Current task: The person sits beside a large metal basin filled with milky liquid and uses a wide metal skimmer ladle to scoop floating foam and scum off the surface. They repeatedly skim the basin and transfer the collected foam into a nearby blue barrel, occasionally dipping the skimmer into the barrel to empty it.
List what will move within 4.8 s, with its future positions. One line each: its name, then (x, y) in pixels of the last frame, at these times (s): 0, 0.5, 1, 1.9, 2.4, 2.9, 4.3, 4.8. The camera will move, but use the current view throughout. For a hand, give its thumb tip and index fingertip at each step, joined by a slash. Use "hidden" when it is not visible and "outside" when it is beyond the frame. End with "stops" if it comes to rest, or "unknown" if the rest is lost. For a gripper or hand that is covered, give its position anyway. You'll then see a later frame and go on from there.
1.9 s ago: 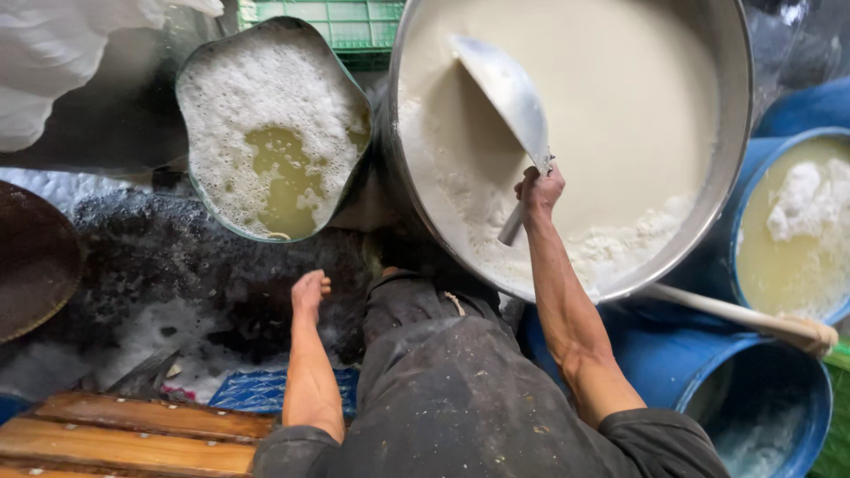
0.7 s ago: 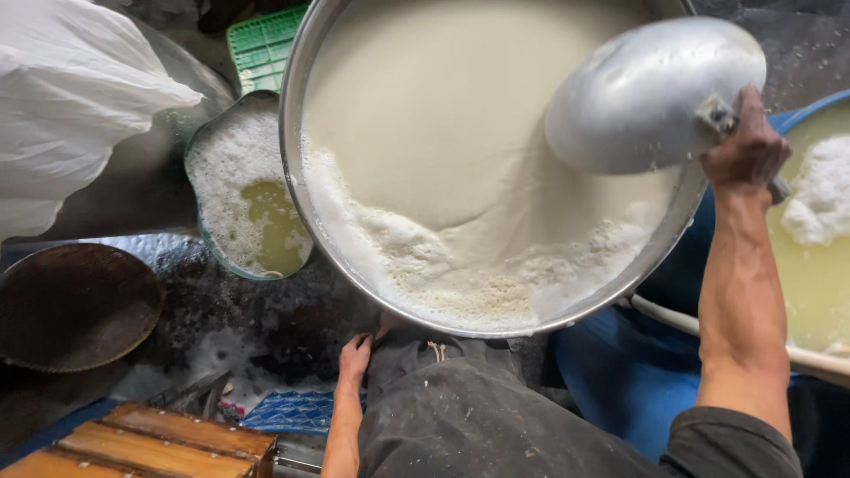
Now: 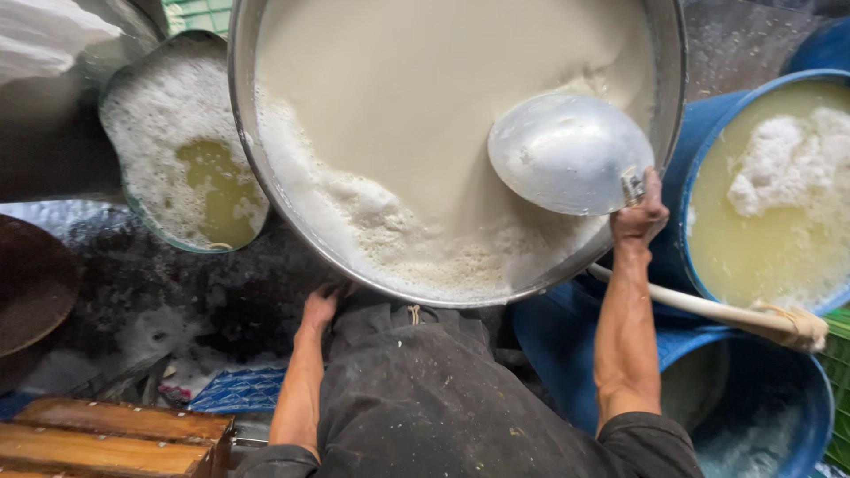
wide metal skimmer ladle: (571, 154) (504, 204) (439, 203) (397, 47) (401, 163) (497, 222) (531, 199) (480, 243)
left hand: (342, 285)/(338, 280) (311, 263)/(316, 262) (303, 270)/(309, 267) (307, 339)/(315, 337) (271, 241)/(278, 241) (297, 280)/(302, 281) outside outside
right hand: (613, 178)/(651, 168) (541, 239)/(576, 231) (493, 231)/(498, 227) (415, 113)/(413, 120) (450, 200)/(462, 188) (552, 256)/(576, 233) (565, 236)/(599, 230) (525, 278)/(551, 266)

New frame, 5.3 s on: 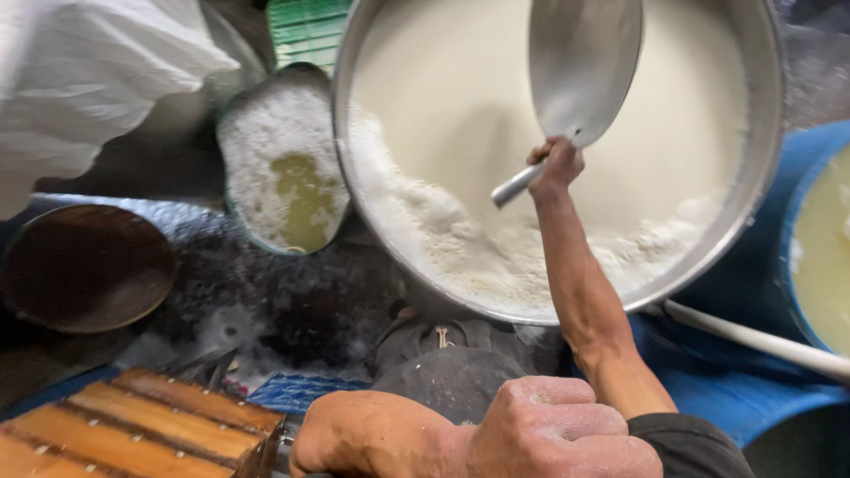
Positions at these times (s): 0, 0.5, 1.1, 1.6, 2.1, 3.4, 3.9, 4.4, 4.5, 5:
wide metal skimmer ladle: (582, 69) (516, 62) (499, 188) (608, 249) (731, 107) (533, 253) (573, 25) (480, 61) (470, 76) (486, 193)
left hand: (612, 475)/(609, 469) (518, 466)/(506, 459) (388, 433)/(373, 418) (505, 313)/(456, 327) (395, 292)/(386, 307) (374, 288)/(367, 301) (377, 350)/(379, 371) (360, 342)/(363, 368) (353, 321)/(355, 343) (355, 258)/(351, 272)
right hand: (556, 138)/(557, 139) (531, 132)/(528, 140) (541, 224)/(574, 217) (670, 286)/(699, 266) (772, 138)/(822, 112) (590, 285)/(610, 269) (528, 99)/(531, 106) (494, 121)/(491, 125) (494, 140)/(493, 142) (536, 230)/(550, 212)

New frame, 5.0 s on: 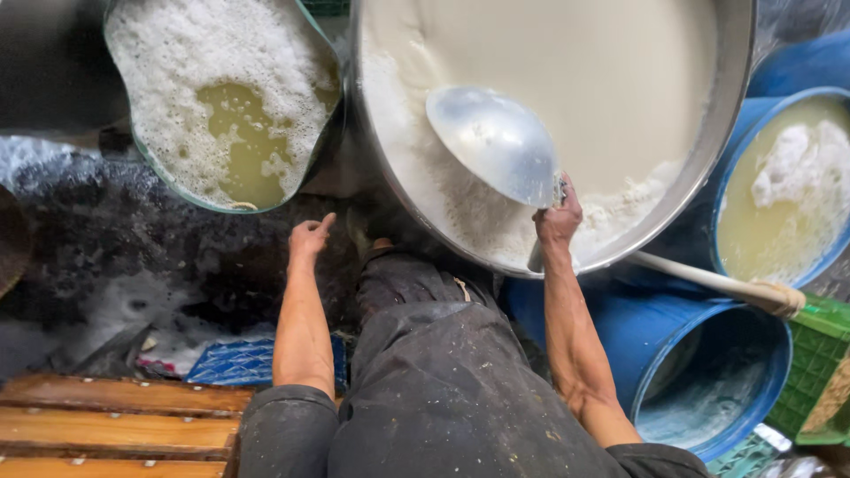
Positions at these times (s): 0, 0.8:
wide metal skimmer ladle: (494, 146) (713, 89)
left hand: (337, 213)/(326, 227) (362, 268)/(348, 280)
right hand: (546, 187)/(557, 169) (741, 132)/(775, 112)

